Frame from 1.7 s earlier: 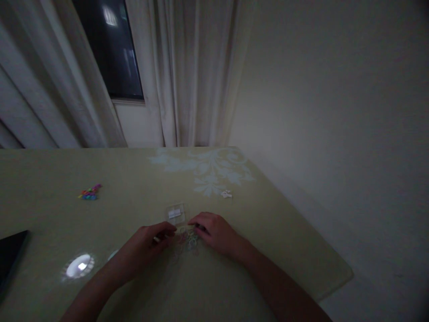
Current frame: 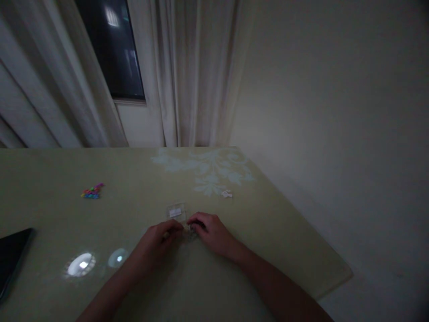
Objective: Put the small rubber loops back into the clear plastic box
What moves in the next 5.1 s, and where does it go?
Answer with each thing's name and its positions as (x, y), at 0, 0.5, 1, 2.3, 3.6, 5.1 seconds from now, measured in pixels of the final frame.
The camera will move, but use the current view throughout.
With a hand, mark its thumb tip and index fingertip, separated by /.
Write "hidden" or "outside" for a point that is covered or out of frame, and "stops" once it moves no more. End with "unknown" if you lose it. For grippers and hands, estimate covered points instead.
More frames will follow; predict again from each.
left hand: (179, 232)/(183, 234) (180, 248)/(185, 229) (183, 234)/(185, 233) (176, 243)/(181, 228) (180, 230)/(190, 224) (184, 231)/(186, 234)
right hand: (192, 226)/(184, 224) (186, 247)/(184, 226) (187, 233)/(185, 232) (187, 245)/(186, 224) (191, 228)/(186, 226) (186, 235)/(184, 231)

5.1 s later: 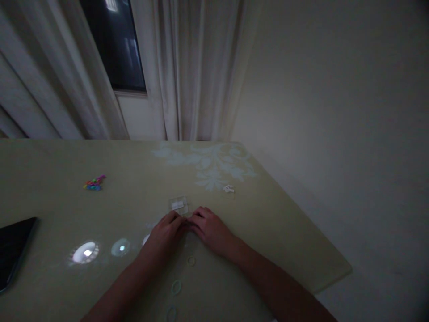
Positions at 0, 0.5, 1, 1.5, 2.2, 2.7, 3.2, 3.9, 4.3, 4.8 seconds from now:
bunch of small pastel rubber loops: (188, 224) (190, 226) (191, 239) (193, 239) (191, 246) (191, 246) (194, 244) hidden hidden (197, 235)
left hand: (186, 224)/(188, 227) (183, 229)/(189, 230) (181, 235)/(183, 240) (182, 240)/(184, 240) (175, 225)/(178, 227) (184, 224)/(192, 218) (183, 238)/(193, 233) (209, 246)/(210, 224) (205, 229)/(205, 232) (195, 241)/(199, 233)
right hand: (187, 228)/(186, 224) (192, 227)/(190, 227) (194, 229)/(186, 230) (195, 226)/(188, 225) (191, 231)/(180, 224) (194, 234)/(180, 237) (203, 216)/(192, 220) (209, 203)/(201, 206) (209, 206)/(202, 210) (208, 217)/(199, 221)

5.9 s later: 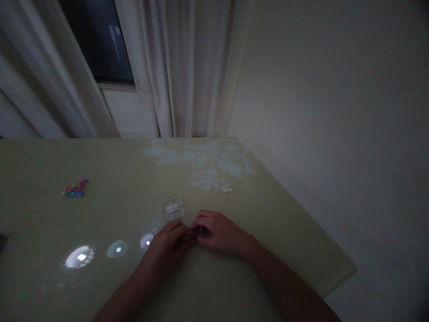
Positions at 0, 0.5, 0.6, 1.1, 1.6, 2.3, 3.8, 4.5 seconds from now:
bunch of small pastel rubber loops: (197, 233) (197, 234) (197, 234) (196, 233) (193, 231) hidden (185, 247) (185, 247)
left hand: (191, 238)/(194, 240) (191, 239)/(195, 241) (191, 239)/(195, 241) (191, 236)/(195, 237) (187, 228)/(188, 228) (188, 226)/(191, 224) (188, 228)/(187, 230) (185, 228)/(184, 229)
right hand: (197, 238)/(192, 236) (197, 238)/(191, 237) (197, 238)/(191, 237) (197, 237)/(191, 234) (192, 235)/(189, 235) (193, 224)/(193, 227) (195, 226)/(196, 228) (195, 227)/(198, 228)

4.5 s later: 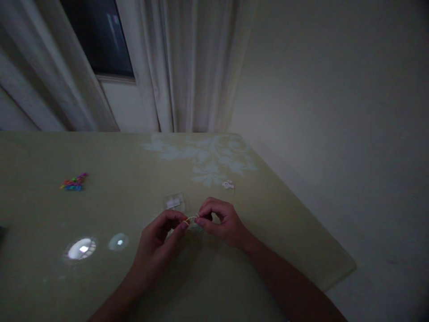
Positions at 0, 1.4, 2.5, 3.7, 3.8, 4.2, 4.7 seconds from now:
yellow rubber loop: (187, 222) (188, 225) (187, 227) (175, 221) (171, 218) (170, 220) (182, 229)
small pink rubber loop: (196, 217) (201, 216) (199, 213) (212, 204) stops
left hand: (186, 223)/(185, 224) (188, 224)/(186, 229) (187, 224)/(187, 227) (181, 215)/(180, 210) (178, 213)/(178, 209) (176, 215)/(173, 221) (186, 223)/(188, 215)
right hand: (196, 223)/(199, 223) (199, 224)/(204, 224) (200, 216)/(205, 219) (216, 206)/(214, 206) (214, 208)/(214, 206) (191, 236)/(189, 230) (195, 224)/(194, 224)

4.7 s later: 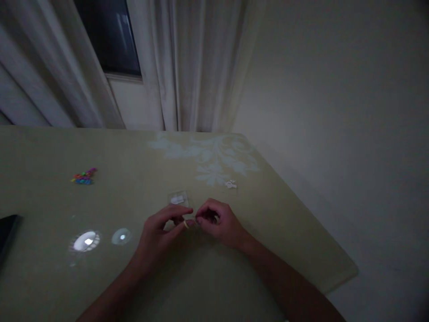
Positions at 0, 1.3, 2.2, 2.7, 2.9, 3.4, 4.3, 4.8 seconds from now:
yellow rubber loop: (186, 224) (181, 214) (187, 225) (184, 221) (183, 218) (183, 219) (188, 224) (188, 222)
small pale rubber loop: hidden hidden (196, 217) (191, 218) (185, 211) (186, 212) (195, 217) (193, 218)
left hand: (190, 219)/(192, 211) (185, 213)/(184, 211) (186, 220)/(193, 222) (186, 218)/(190, 218) (186, 213)/(186, 214) (185, 215)/(187, 214) (185, 221)/(193, 220) (189, 220)/(193, 219)
right hand: (197, 220)/(197, 220) (191, 227)/(192, 224) (196, 215)/(197, 217) (194, 219)/(195, 220) (199, 239)/(198, 234) (200, 244)/(200, 238) (196, 220)/(198, 221) (192, 224)/(195, 222)

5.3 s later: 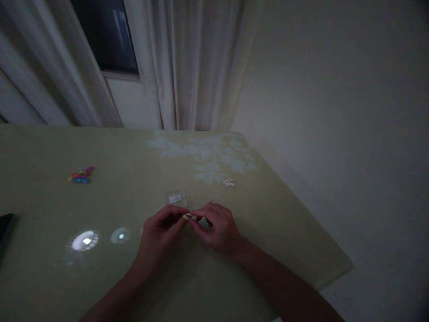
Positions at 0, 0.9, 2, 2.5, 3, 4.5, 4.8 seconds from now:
yellow rubber loop: (186, 217) (186, 217) (175, 201) hidden hidden hidden hidden
left hand: (189, 216)/(189, 215) (184, 216)/(190, 208) (174, 202)/(173, 200) (164, 190)/(167, 192) (158, 192)/(170, 192) (168, 197)/(169, 195) (170, 199)/(171, 196)
right hand: (191, 222)/(189, 216) (191, 220)/(188, 219) (203, 201)/(203, 204) (202, 201)/(202, 203) (215, 190)/(213, 191) (170, 236)/(172, 231) (171, 238)/(175, 232)

